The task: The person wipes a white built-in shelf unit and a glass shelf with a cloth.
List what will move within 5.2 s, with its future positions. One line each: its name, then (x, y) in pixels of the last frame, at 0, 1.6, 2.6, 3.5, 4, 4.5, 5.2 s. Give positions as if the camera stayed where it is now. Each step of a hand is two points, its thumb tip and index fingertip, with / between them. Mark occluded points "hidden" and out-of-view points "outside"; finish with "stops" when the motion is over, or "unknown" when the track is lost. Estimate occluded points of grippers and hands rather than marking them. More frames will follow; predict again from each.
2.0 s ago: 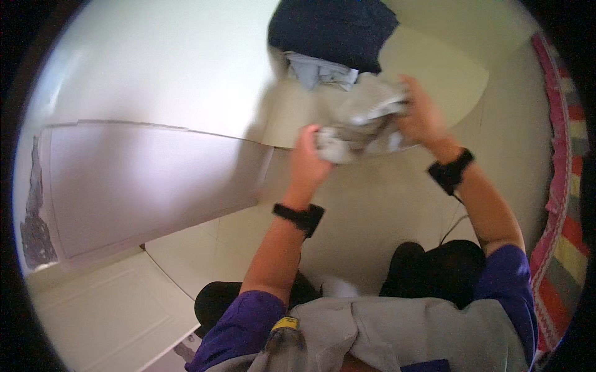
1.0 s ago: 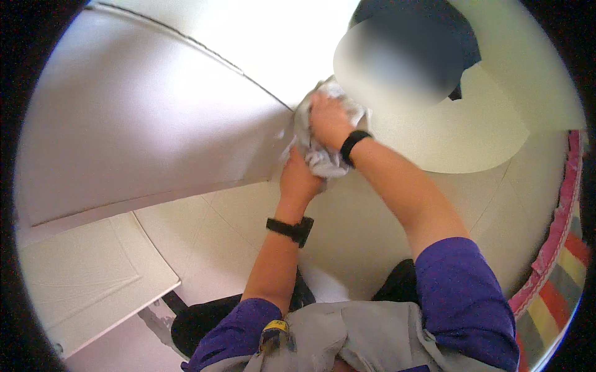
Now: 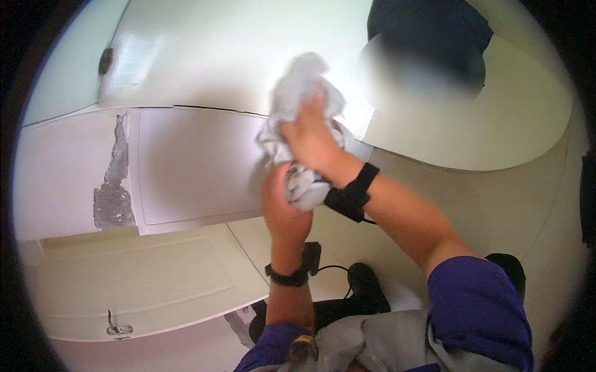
light gray cleaning cloth: (296, 130) (315, 46) outside (488, 192) (424, 205) (487, 211) (486, 240)
left hand: (311, 187)/(293, 164) (308, 113)/(281, 76) (242, 42)/(231, 19) (428, 185)/(423, 163) (401, 219)/(397, 196) (411, 155)/(425, 150) (474, 183)/(481, 197)
right hand: (284, 128)/(284, 108) (317, 19)/(309, 25) outside (537, 154)/(529, 144) (430, 196)/(433, 186) (507, 264)/(502, 236) (526, 236)/(507, 221)

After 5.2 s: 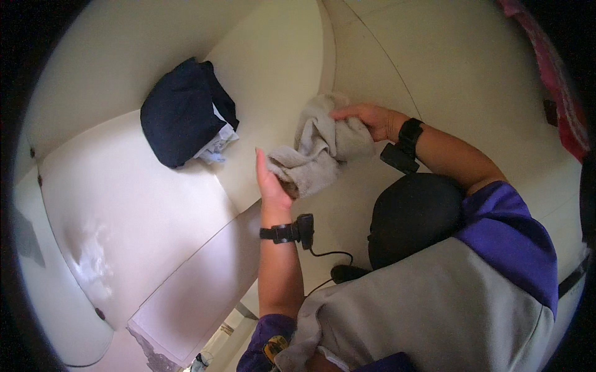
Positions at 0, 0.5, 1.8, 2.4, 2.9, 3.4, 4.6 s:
light gray cleaning cloth: (319, 149) (324, 149) (332, 47) (346, 120) (362, 119) (345, 94) (336, 99)
left hand: (265, 149)/(288, 140) (324, 153)/(327, 149) (334, 53)/(322, 50) (359, 157)/(348, 151) (363, 137)/(359, 132) (347, 103)/(337, 101) (336, 119)/(325, 110)
right hand: (331, 110)/(321, 121) (319, 117)/(320, 127) (314, 11)/(319, 16) (329, 101)/(330, 106) (351, 104)/(348, 105) (338, 74)/(335, 79) (329, 85)/(327, 88)

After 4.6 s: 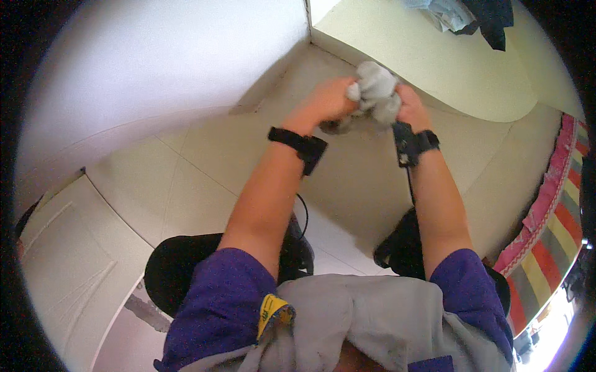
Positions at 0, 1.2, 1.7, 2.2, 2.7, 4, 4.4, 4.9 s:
light gray cleaning cloth: (372, 95) (439, 125) (407, 95) (410, 102) (444, 112) (411, 98) (419, 101) (416, 99)
left hand: (358, 103)/(359, 88) (438, 141)/(435, 127) (396, 132)/(392, 105) (407, 147)/(409, 104) (436, 155)/(443, 116) (398, 131)/(398, 95) (415, 128)/(414, 85) (418, 115)/(419, 78)
right hand: (382, 83)/(374, 81) (453, 98)/(457, 81) (421, 71)/(416, 56) (412, 72)/(407, 52) (435, 93)/(443, 77) (402, 71)/(409, 56) (415, 57)/(430, 48) (413, 61)/(426, 58)

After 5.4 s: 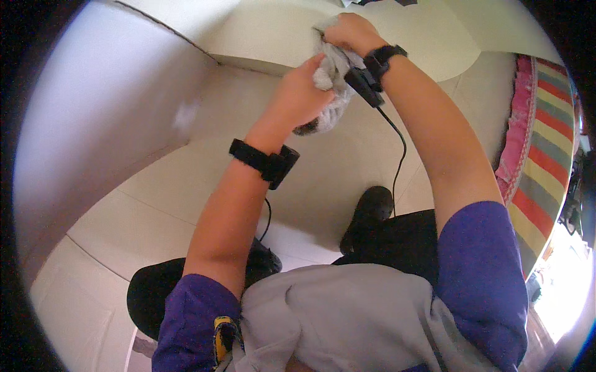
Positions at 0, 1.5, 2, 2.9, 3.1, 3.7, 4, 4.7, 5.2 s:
light gray cleaning cloth: (332, 82) (377, 75) (426, 52) (389, 52) (374, 66) (315, 79) (325, 120) (323, 102) (322, 100)
left hand: (331, 93)/(323, 56) (356, 94)/(362, 79) (416, 59)/(421, 41) (351, 86)/(373, 75) (340, 98)/(362, 86) (295, 79)/(288, 67) (295, 94)/(305, 93) (302, 92)/(311, 92) (307, 89)/(313, 88)
right hand: (333, 36)/(340, 34) (372, 45)/(368, 29) (439, 28)/(448, 16) (384, 47)/(370, 23) (370, 73)/(354, 52) (316, 62)/(317, 38) (334, 89)/(330, 87) (345, 86)/(342, 88) (347, 76)/(342, 77)

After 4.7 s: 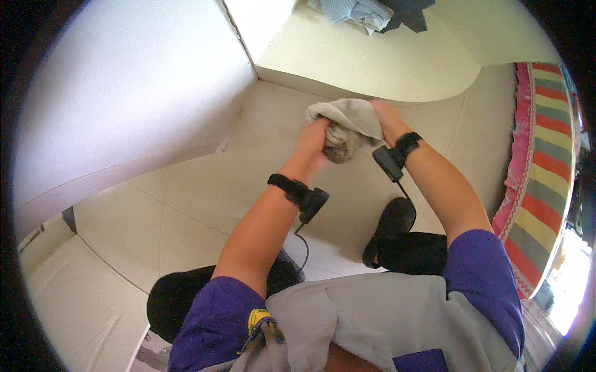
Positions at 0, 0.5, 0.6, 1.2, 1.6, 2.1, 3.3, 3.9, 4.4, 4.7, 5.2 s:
light gray cleaning cloth: (346, 126) (346, 125) (355, 124) (334, 129) (352, 130) (352, 130) (322, 125) (307, 109) (334, 100) (337, 106) (347, 115)
left hand: (328, 116)/(336, 117) (333, 114)/(337, 114) (342, 112)/(347, 112) (321, 122)/(325, 118) (346, 121)/(349, 120) (339, 123)/(341, 122) (299, 118)/(303, 110) (301, 103)/(298, 87) (336, 111)/(341, 97) (300, 107)/(303, 104) (334, 123)/(341, 108)
right hand: (364, 111)/(361, 113) (366, 102)/(361, 103) (377, 104)/(374, 106) (344, 107)/(343, 104) (378, 104)/(377, 105) (383, 104)/(378, 110) (340, 99)/(334, 97) (294, 86)/(291, 62) (341, 130)/(344, 93) (382, 111)/(372, 85) (362, 110)/(339, 80)

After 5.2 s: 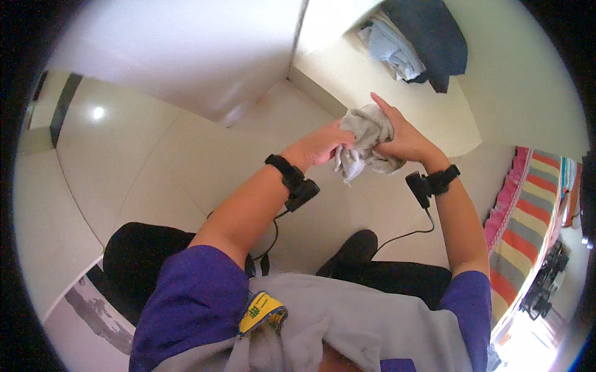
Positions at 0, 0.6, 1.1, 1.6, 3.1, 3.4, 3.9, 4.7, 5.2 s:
light gray cleaning cloth: (366, 139) (394, 156) (377, 136) (403, 129) (434, 171) (413, 131) (453, 119) (405, 140) (355, 123)
left hand: (351, 142)/(364, 130) (351, 166)/(356, 150) (354, 126)/(364, 132) (373, 130)/(379, 125) (427, 166)/(438, 154) (385, 133)/(393, 115) (435, 131)/(442, 108) (385, 161)/(402, 146) (336, 128)/(325, 114)
right hand: (382, 141)/(373, 104) (419, 153)/(416, 143) (402, 138)/(402, 118) (414, 139)/(415, 125) (438, 166)/(441, 148) (402, 134)/(412, 112) (441, 121)/(448, 107) (411, 145)/(407, 137) (352, 114)/(362, 99)

